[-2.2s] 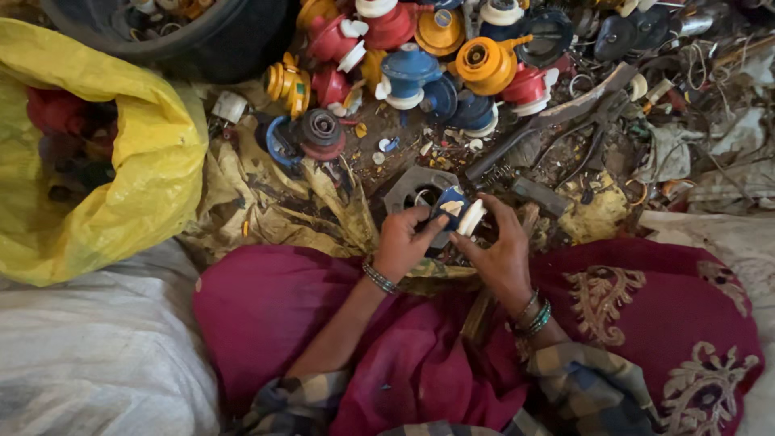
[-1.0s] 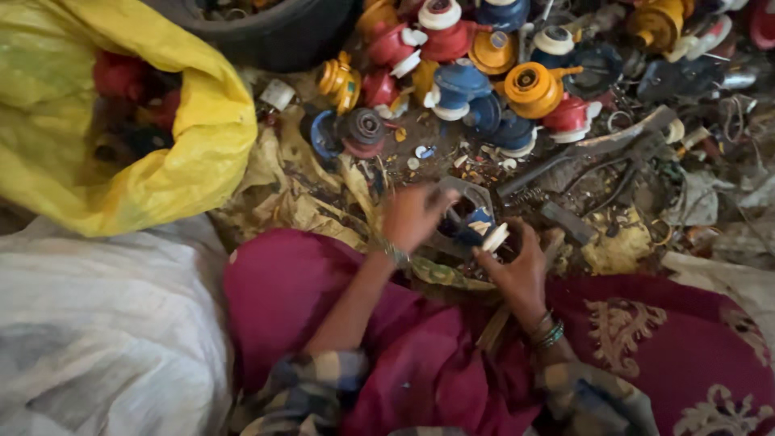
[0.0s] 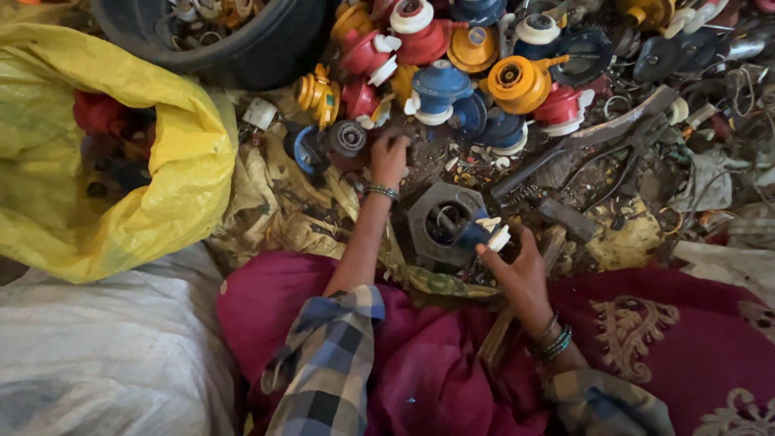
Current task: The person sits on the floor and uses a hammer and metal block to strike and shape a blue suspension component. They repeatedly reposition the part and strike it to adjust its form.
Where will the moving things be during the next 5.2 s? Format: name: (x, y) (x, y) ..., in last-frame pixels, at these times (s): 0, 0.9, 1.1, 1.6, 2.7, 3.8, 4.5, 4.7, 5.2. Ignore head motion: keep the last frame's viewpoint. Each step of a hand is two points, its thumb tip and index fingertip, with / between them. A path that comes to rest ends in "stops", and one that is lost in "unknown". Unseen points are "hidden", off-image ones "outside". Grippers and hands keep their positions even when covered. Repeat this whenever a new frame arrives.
blue metal regulator body: (477, 231) (481, 221) (478, 216) (485, 228) (479, 228) (499, 214) (511, 217) (502, 206) (462, 210)
white plastic collar: (498, 239) (502, 227) (501, 223) (509, 233) (494, 236) (512, 233) (522, 239) (515, 220) (481, 214)
left hand: (407, 135)/(406, 133) (429, 137)/(416, 155) (430, 153)/(419, 152) (120, 151)/outside (479, 207)/(480, 199) (473, 206)/(482, 203) (491, 245)/(490, 223) (485, 228)/(478, 210) (464, 224)/(456, 212)
right hand: (482, 248)/(509, 222) (489, 239)/(508, 216) (485, 233)/(504, 214) (491, 237)/(504, 218) (477, 253)/(502, 215) (530, 215)/(506, 220) (540, 204)/(497, 235) (542, 206)/(496, 231) (556, 242)/(571, 226)

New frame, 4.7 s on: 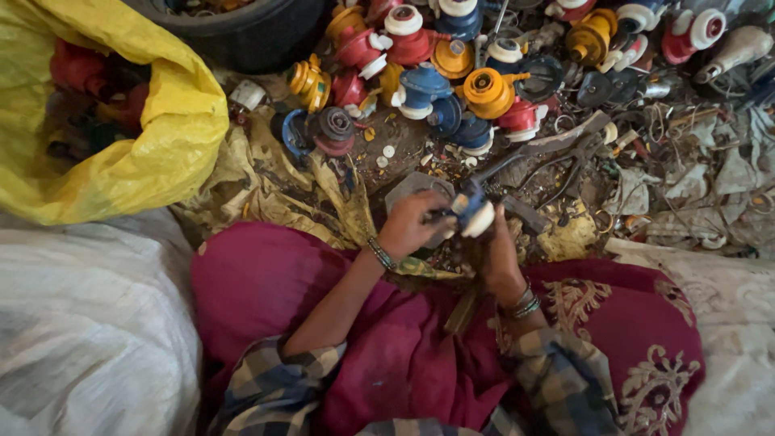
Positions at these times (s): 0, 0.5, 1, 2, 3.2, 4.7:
blue metal regulator body: (469, 206) (431, 209) (430, 208) (432, 209) (434, 211) (427, 211)
white plastic collar: (480, 219) (447, 214) (447, 214) (448, 213) (449, 212) (432, 195)
wooden-handled hammer: (512, 235) (500, 253) (509, 257) (705, 277) (549, 232) (561, 227)
left hand: (454, 224)/(448, 208) (432, 222)/(425, 211) (434, 225)/(424, 219) (432, 224)/(426, 219) (435, 226)/(429, 219) (418, 216)/(412, 204)
right hand: (502, 209)/(461, 229) (510, 244)/(522, 232) (507, 242)/(499, 243) (595, 296)/(584, 288) (530, 267)/(530, 266) (544, 256)/(541, 254)

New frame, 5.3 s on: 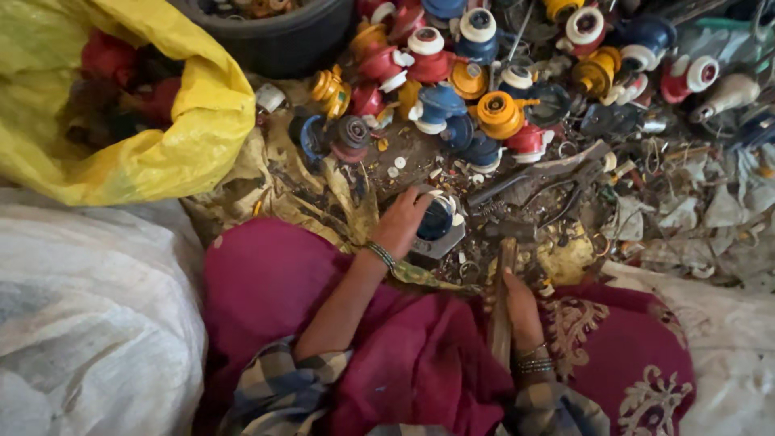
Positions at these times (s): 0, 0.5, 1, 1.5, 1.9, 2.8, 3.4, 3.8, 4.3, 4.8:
blue metal regulator body: (434, 219) (434, 216) (441, 199) (438, 213) (445, 212) (438, 208) (427, 196) (399, 177) (394, 167) (425, 178)
white plastic collar: (446, 203) (449, 201) (451, 210) (452, 223) (456, 222) (453, 220) (440, 225) (437, 224) outside hidden
wooden-handled hammer: (505, 272) (504, 276) (503, 274) (499, 268) (550, 262) (495, 258) (505, 273) (499, 280) (491, 291) (491, 291)
left hand: (410, 221)/(431, 195) (410, 215)/(431, 198) (430, 212)/(432, 199) (437, 231)/(434, 220) (436, 227)/(434, 226) (430, 231)/(429, 228) (421, 191)/(411, 191) (395, 170)/(380, 164) (388, 165)/(381, 164) (416, 176)/(410, 172)
right hand: (509, 270)/(492, 278) (509, 267)/(493, 275) (500, 268)/(490, 280) (486, 271)/(484, 278) (514, 288)/(540, 271) (482, 284)/(501, 273) (501, 287)/(520, 282) (443, 245)/(443, 210) (462, 65)/(478, 22) (452, 224)/(465, 191)

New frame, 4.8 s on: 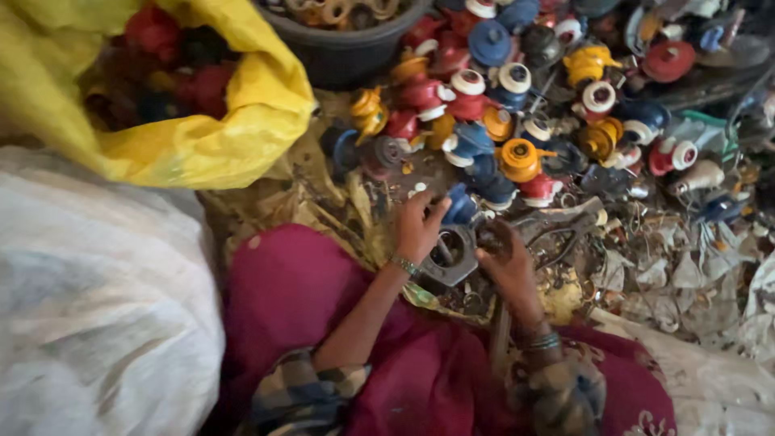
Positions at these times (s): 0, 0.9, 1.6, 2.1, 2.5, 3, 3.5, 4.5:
blue metal regulator body: (457, 205) (462, 222) (457, 205) (473, 223) (484, 227) (467, 231) (454, 234) (472, 235)
left hand: (449, 202)/(442, 196) (453, 242)/(459, 233) (443, 236)/(448, 226) (453, 241)/(446, 227) (471, 245)/(469, 226) (453, 230)/(453, 224) (438, 224)/(433, 227) (470, 237)/(459, 227)
right hand: (480, 251)/(493, 221) (520, 249)/(536, 224) (515, 252)/(537, 227) (488, 248)/(497, 221) (493, 244)/(497, 225) (477, 248)/(488, 244) (461, 257)/(479, 241) (481, 245)/(478, 237)

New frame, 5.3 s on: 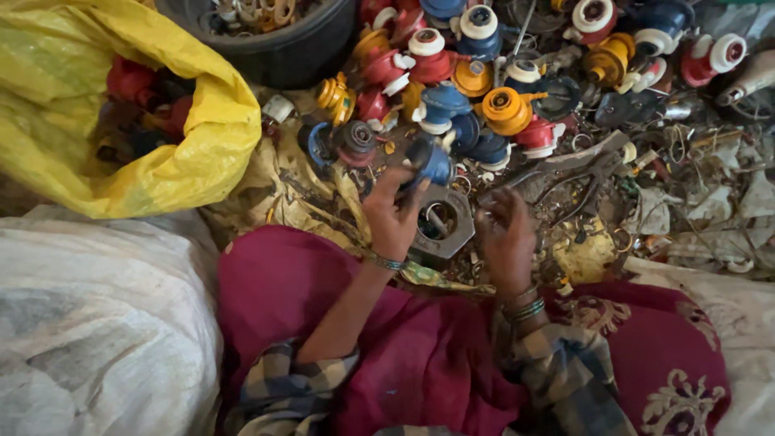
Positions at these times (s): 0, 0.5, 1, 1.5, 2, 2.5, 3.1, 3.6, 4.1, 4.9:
blue metal regulator body: (429, 162) (440, 168) (446, 192) (451, 195) (446, 201) (448, 188) (430, 202) (432, 213) stops
left hand: (422, 185)/(413, 179) (426, 201)/(431, 195) (440, 206)/(432, 200) (443, 204)/(439, 197) (436, 201)/(432, 202) (441, 202)/(433, 193) (427, 215)/(428, 210) (417, 189)/(418, 202) (421, 183)/(411, 198) (413, 193)/(407, 209)
right hand: (478, 214)/(505, 187) (488, 215)/(514, 190) (485, 209)/(467, 203) (472, 213)/(470, 203) (464, 219)/(469, 209) (476, 214)/(490, 190) (503, 211)/(518, 192) (435, 238)/(450, 199) (432, 247)/(441, 218) (432, 240)/(452, 219)

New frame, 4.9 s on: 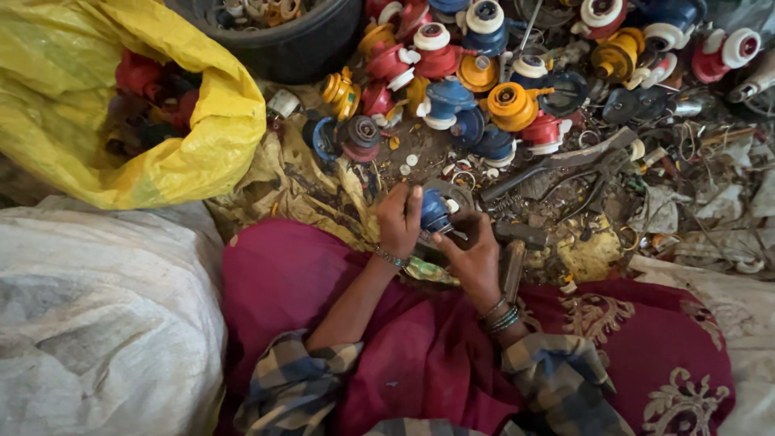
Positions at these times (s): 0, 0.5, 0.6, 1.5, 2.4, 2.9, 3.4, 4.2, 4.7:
blue metal regulator body: (435, 211) (434, 210) (435, 211) (438, 211) (440, 218) (437, 214) (424, 211) (442, 204) (465, 208)
left hand: (417, 189)/(410, 205) (418, 188)/(410, 205) (419, 187)/(410, 204) (430, 193)/(420, 205) (434, 192)/(423, 203) (432, 188)/(421, 204) (411, 183)/(421, 192) (454, 223)/(453, 185) (460, 222)/(459, 191)
right hand: (435, 236)/(455, 216) (434, 238)/(452, 213) (435, 237)/(453, 212) (445, 229)/(453, 223) (435, 231)/(454, 214) (430, 233)/(452, 214) (436, 235)/(464, 188) (460, 224)/(469, 196) (468, 226)/(483, 180)

